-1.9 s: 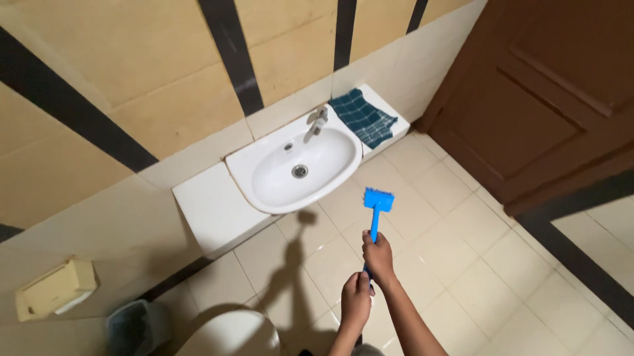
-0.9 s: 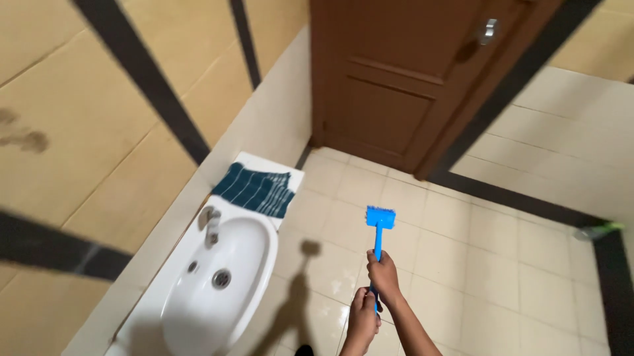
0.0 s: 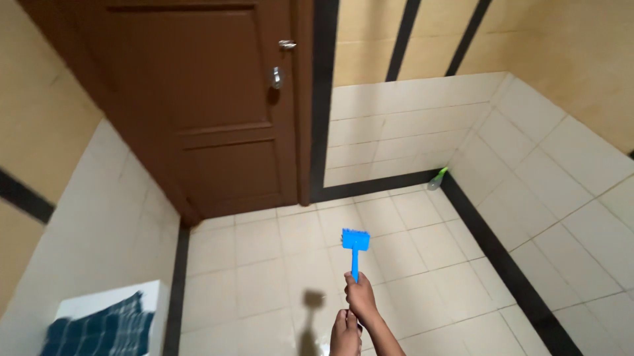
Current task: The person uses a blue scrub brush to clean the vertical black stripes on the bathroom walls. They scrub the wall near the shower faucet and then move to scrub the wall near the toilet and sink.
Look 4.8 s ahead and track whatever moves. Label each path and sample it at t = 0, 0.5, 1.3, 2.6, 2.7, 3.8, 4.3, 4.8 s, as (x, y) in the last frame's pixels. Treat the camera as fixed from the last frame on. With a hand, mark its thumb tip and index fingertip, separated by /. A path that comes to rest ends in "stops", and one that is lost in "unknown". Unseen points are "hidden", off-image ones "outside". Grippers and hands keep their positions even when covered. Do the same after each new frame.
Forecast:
blue scrub brush: (356, 265) (376, 216) (474, 232) (598, 302) (605, 311) outside outside outside
left hand: (351, 310)/(358, 316) (372, 254)/(376, 257) (450, 260)/(447, 261) (546, 301)/(534, 311) (551, 306)/(536, 315) outside outside outside
right hand: (347, 273)/(348, 283) (370, 219)/(369, 226) (466, 230)/(460, 235) (589, 296)/(580, 297) (598, 305)/(587, 306) outside outside outside

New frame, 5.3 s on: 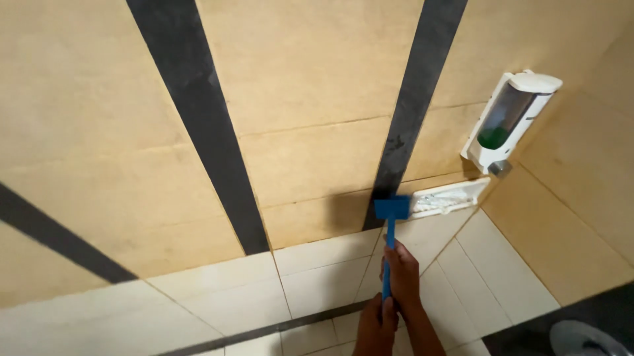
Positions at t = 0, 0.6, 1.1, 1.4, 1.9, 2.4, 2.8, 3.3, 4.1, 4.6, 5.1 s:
blue scrub brush: (391, 236) (375, 225) (378, 235) (394, 209) (379, 240) (393, 226) (387, 244) (391, 241) (377, 246) (369, 256) (356, 225)
left hand: (390, 298)/(396, 307) (392, 293)/(394, 305) (395, 300)/(403, 311) (406, 276)/(413, 288) (399, 302)/(411, 316) (412, 288)/(422, 299) (408, 301)/(421, 318) (410, 300)/(421, 313) (395, 304)/(407, 319) (385, 315)/(397, 329) (373, 292)/(387, 307)
right hand: (387, 249)/(383, 238) (378, 242)/(369, 233) (381, 247)/(373, 241) (397, 226)/(386, 220) (388, 254)/(374, 257) (400, 241)/(387, 245) (393, 256)/(384, 265) (397, 254)/(387, 263) (381, 256)/(376, 267) (370, 267)/(365, 277) (359, 243)/(353, 251)

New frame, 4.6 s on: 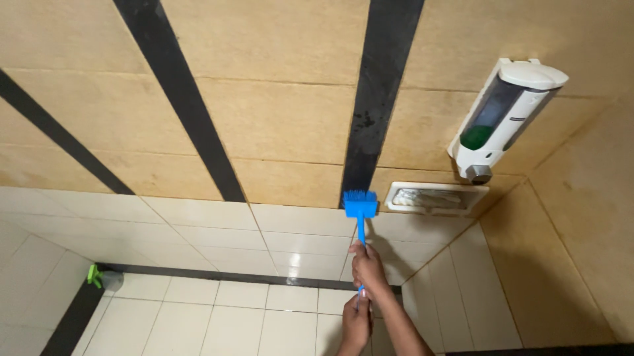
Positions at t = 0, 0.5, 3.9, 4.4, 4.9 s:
blue scrub brush: (362, 232) (350, 197) (336, 208) (320, 204) (321, 209)
left hand: (363, 292)/(371, 308) (350, 265)/(360, 283) unknown
right hand: (357, 242)/(350, 250) (346, 215)/(339, 221) (329, 220)/(322, 231) (311, 214)/(304, 225) (312, 220)/(304, 231)

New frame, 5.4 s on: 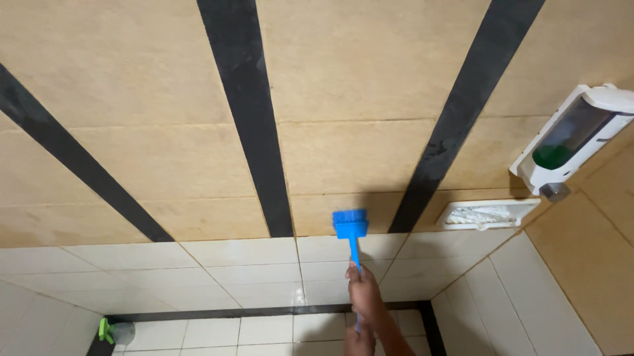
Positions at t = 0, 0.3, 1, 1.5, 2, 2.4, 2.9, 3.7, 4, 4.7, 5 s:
blue scrub brush: (355, 252) (358, 236) (343, 254) (326, 259) (320, 243) (316, 254) (315, 251) (322, 256) (323, 255) (336, 257) (341, 255)
left hand: (363, 315)/(371, 335) (360, 305)/(367, 329) (349, 319)/(357, 341) (332, 318)/(339, 343) (323, 307)/(329, 332) (322, 313)/(334, 334) (319, 310)/(327, 337) (332, 318)/(341, 336) (326, 313)/(335, 338) (338, 315)/(347, 340) (344, 316)/(353, 340)
right hand: (352, 260)/(347, 276) (355, 250)/(349, 266) (339, 267)/(338, 283) (322, 271)/(319, 285) (312, 257)/(309, 272) (310, 266)/(307, 280) (308, 262)/(307, 278) (317, 267)/(314, 281) (318, 264)/(315, 278) (332, 266)/(329, 281) (338, 267)/(335, 281)

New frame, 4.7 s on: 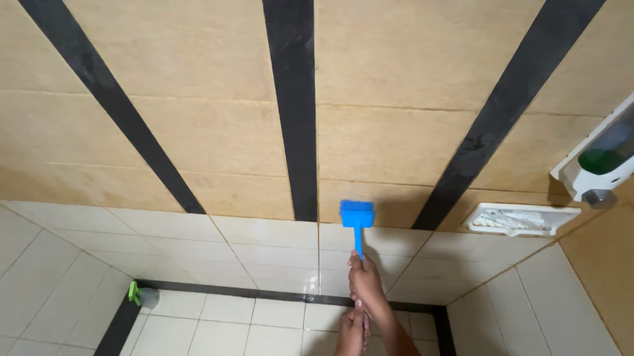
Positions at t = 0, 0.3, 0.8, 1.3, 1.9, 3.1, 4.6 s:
blue scrub brush: (359, 243) (364, 242) (370, 243) (355, 249) (336, 247) (331, 255) (328, 259)
left hand: (356, 301)/(363, 326) (362, 303)/(369, 327) (368, 302)/(372, 328) (353, 303)/(358, 329) (335, 304)/(340, 328) (331, 309)/(335, 334) (327, 310)/(328, 335)
right hand: (354, 251)/(350, 265) (360, 252)/(356, 266) (365, 252)/(361, 266) (350, 258)/(345, 270) (330, 257)/(325, 268) (326, 264)/(322, 277) (320, 268)/(318, 280)

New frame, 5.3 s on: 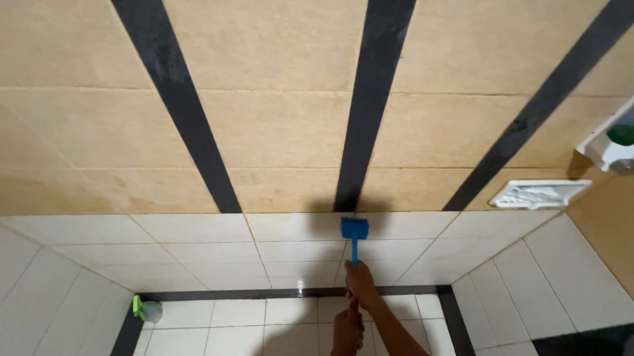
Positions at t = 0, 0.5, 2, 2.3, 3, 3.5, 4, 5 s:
blue scrub brush: (355, 253) (381, 243) (390, 236) (381, 229) (365, 224) (352, 228) (344, 213) (335, 223)
left hand: (356, 297)/(361, 321) (382, 294)/(388, 320) (394, 276)/(403, 299) (386, 276)/(397, 296) (368, 283)/(378, 296) (353, 281)/(366, 292) (346, 273)/(356, 285) (337, 278)/(348, 291)
right hand: (346, 260)/(348, 269) (375, 253)/(375, 264) (387, 240)/(387, 251) (378, 236)/(377, 247) (361, 236)/(359, 242) (346, 236)/(344, 244) (339, 223)/(337, 234) (329, 231)/(327, 240)

